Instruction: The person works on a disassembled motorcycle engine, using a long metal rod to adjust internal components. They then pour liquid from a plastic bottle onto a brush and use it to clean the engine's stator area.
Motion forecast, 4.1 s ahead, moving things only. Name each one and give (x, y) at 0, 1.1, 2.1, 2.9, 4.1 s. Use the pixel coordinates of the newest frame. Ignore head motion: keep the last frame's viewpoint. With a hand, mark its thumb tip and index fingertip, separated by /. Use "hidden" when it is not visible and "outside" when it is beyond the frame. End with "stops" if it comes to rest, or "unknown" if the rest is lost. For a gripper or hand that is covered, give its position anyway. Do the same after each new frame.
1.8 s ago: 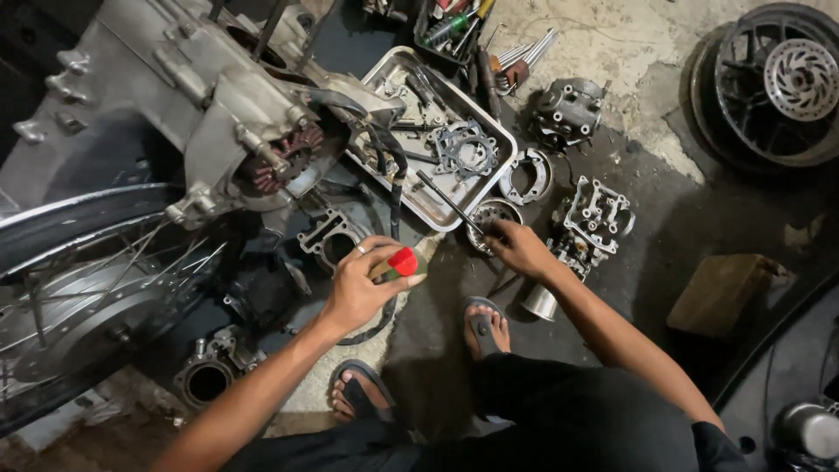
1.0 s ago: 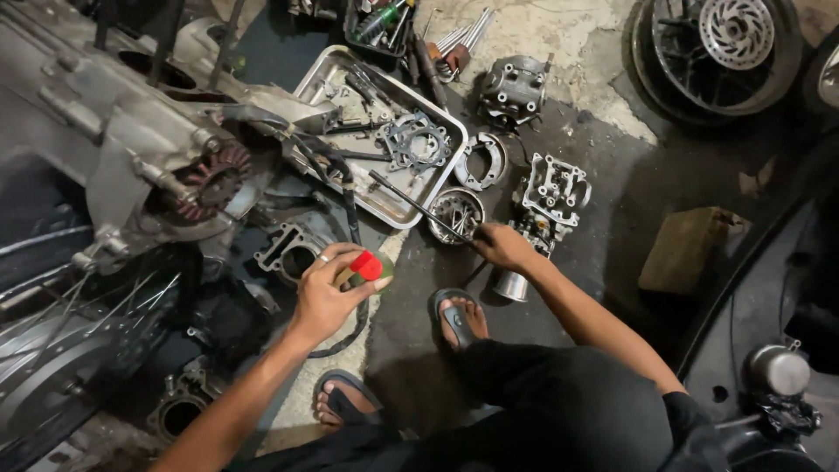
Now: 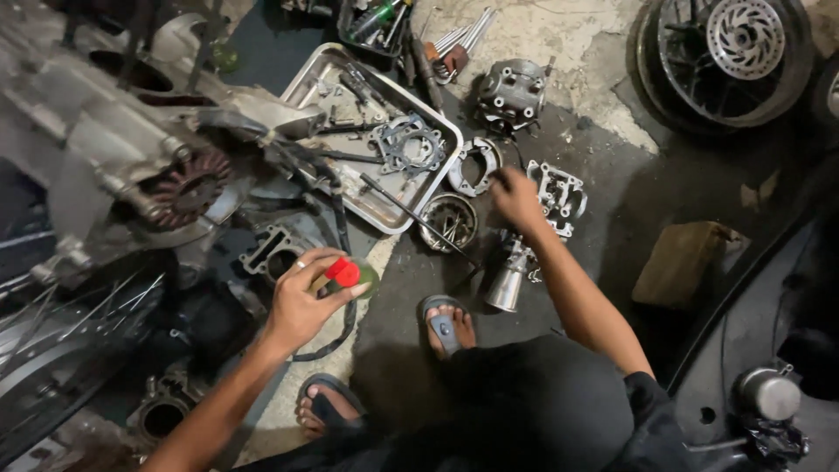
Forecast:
right hand: (490, 184)/(494, 181) (425, 226)/(427, 214) (442, 218)/(445, 209) (446, 183)/(445, 174) (431, 165)/(432, 153)

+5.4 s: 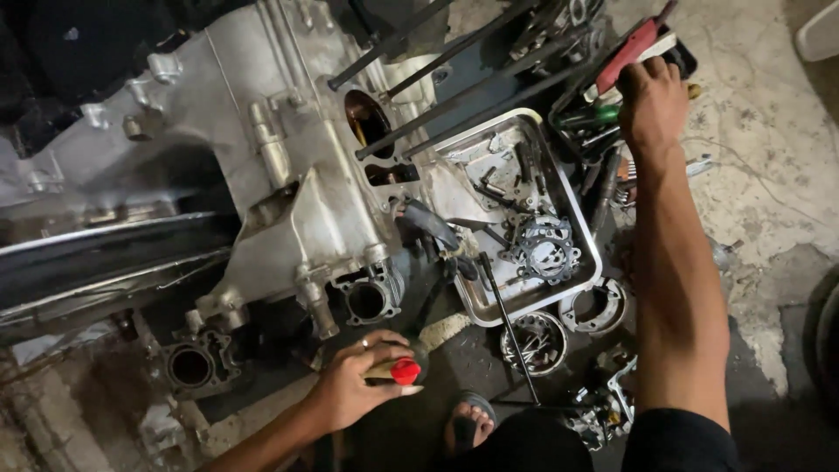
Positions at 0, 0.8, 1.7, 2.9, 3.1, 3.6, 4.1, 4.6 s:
clear plastic bottle with red cap: (397, 366) (397, 456) (307, 464) (298, 451) (290, 437) (291, 431) outside (300, 432)
wooden paintbrush with red tip: (385, 372) (361, 460) outside outside outside (379, 461) outside (391, 469)
left hand: (410, 392)/(409, 360) outside/(406, 438) outside/(351, 461) outside/(359, 446) (361, 449)/(361, 423) (360, 428)/(362, 404) outside (377, 434)/(374, 408)
right hand: (624, 78)/(626, 72) (541, 328)/(539, 281) outside outside outside outside outside outside

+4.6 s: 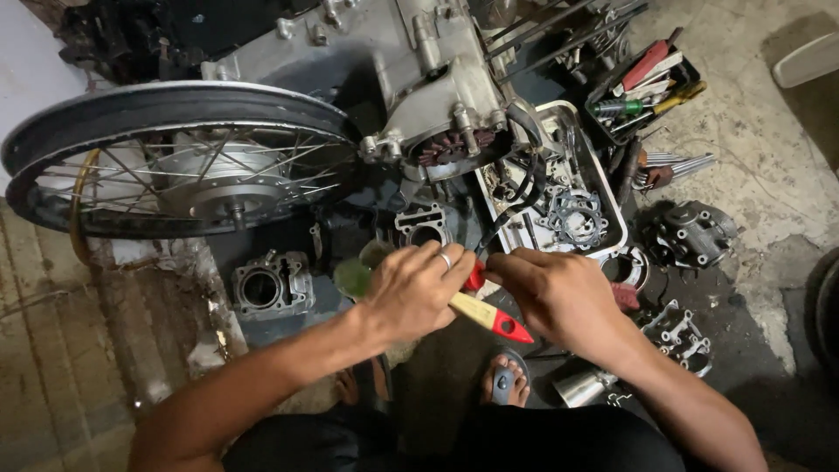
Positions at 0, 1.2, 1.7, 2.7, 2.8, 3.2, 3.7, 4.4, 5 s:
clear plastic bottle with red cap: (400, 275) (472, 243) (453, 238) (476, 263) (474, 266) (468, 268) (464, 266) (489, 258) (480, 276)
wooden paintbrush with red tip: (477, 311) (455, 309) (470, 315) (473, 291) (466, 290) (455, 289) (450, 286) (461, 245) (452, 238)
left hand: (466, 281)/(466, 257) (487, 303)/(499, 267) (489, 269)/(493, 259) (489, 285)/(496, 254) (486, 290)/(493, 256) (471, 289)/(484, 255) (459, 288)/(476, 248) (505, 262)/(494, 229) (490, 266)/(476, 240)
right hand: (504, 277)/(493, 268) (535, 284)/(515, 269) (534, 304)/(518, 272) (578, 212)/(583, 203) (606, 176)/(615, 167) (672, 123)/(675, 119) (662, 121)/(668, 114) (564, 225)/(551, 210) (477, 296)/(482, 246)

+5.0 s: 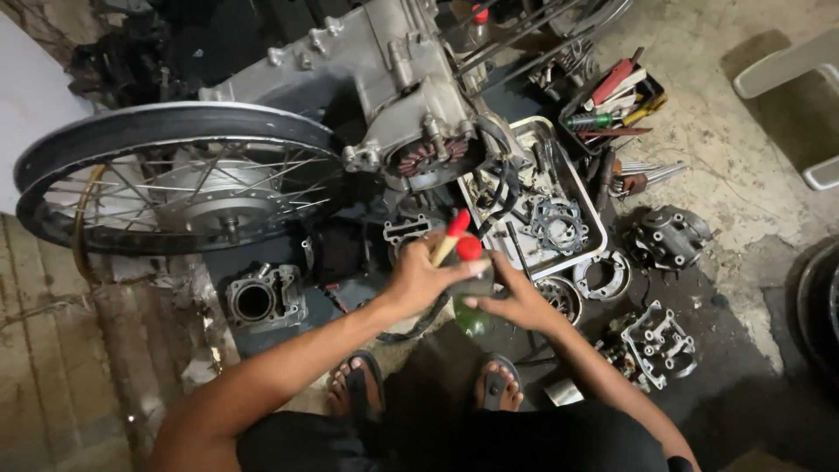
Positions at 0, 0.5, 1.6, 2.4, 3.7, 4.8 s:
clear plastic bottle with red cap: (473, 282) (472, 250) (445, 254) (461, 259) (738, 314) (717, 309)
wooden paintbrush with red tip: (444, 245) (420, 251) (390, 262) (393, 258) (441, 278) (437, 243)
left hand: (481, 270)/(468, 247) (447, 266)/(439, 264) (409, 280)/(410, 280) (412, 275)/(412, 277) (454, 292)/(442, 304) (455, 255)/(450, 277)
right hand: (471, 302)/(474, 254) (441, 227)/(456, 230) (421, 222)/(431, 217) (438, 231)/(462, 229) (725, 304)/(793, 318) (667, 240)/(674, 218)

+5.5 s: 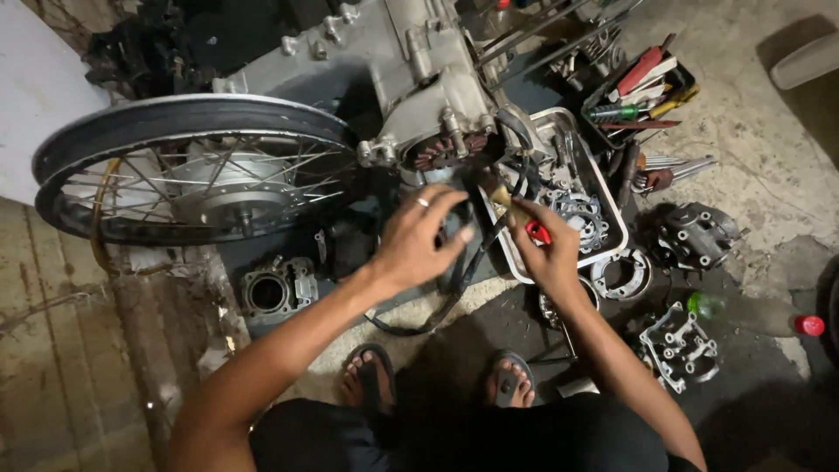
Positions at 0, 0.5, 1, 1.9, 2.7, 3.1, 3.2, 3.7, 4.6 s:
wooden paintbrush with red tip: (511, 207) (510, 201) (481, 218) (477, 208) (489, 207) (494, 210) (472, 219) (465, 219) (483, 210)
left hand: (468, 233)/(465, 200) (414, 165)/(411, 151) (415, 150)/(411, 138) (399, 149)/(393, 143) (422, 133)/(409, 124) (437, 97)/(432, 95) (430, 100)/(429, 91) (417, 92)/(424, 90) (386, 72)/(404, 86)
right hand: (506, 225)/(513, 205) (497, 214)/(502, 203) (491, 227)/(486, 228) (483, 228)/(486, 212) (474, 214)/(482, 201) (483, 216)/(480, 202) (465, 225)/(462, 210) (460, 225)/(460, 207) (490, 219)/(489, 205)

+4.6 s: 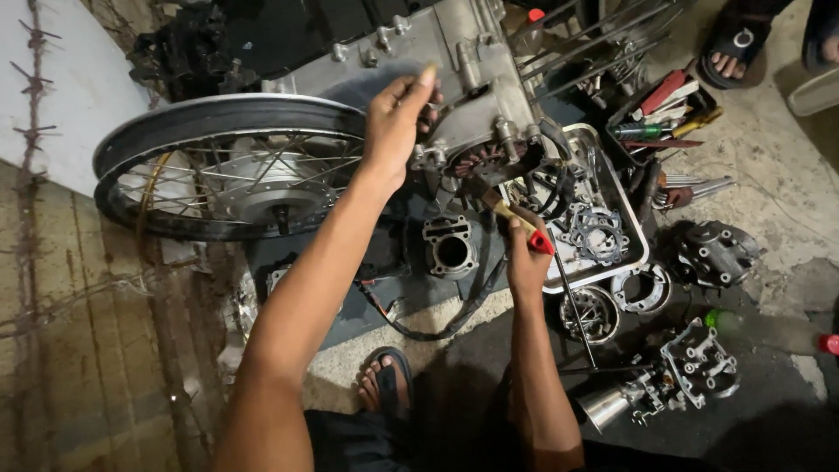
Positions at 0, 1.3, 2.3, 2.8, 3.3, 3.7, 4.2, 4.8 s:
wooden paintbrush with red tip: (506, 214) (515, 214) (512, 211) (528, 211) (511, 225) (490, 230) (523, 215) (489, 223)
left hand: (426, 75)/(441, 90) (348, 273)/(346, 277) (367, 342)/(357, 334) (388, 240)/(364, 261) (496, 80)/(486, 65) (490, 92)/(474, 88) (485, 93)/(470, 96) (484, 96)/(468, 95)
right hand: (513, 223)/(512, 209) (526, 214)/(527, 205) (522, 217)/(522, 204) (528, 212)/(532, 202) (510, 224)/(508, 212) (496, 234)/(489, 222) (515, 214)/(518, 203) (496, 226)/(492, 216)

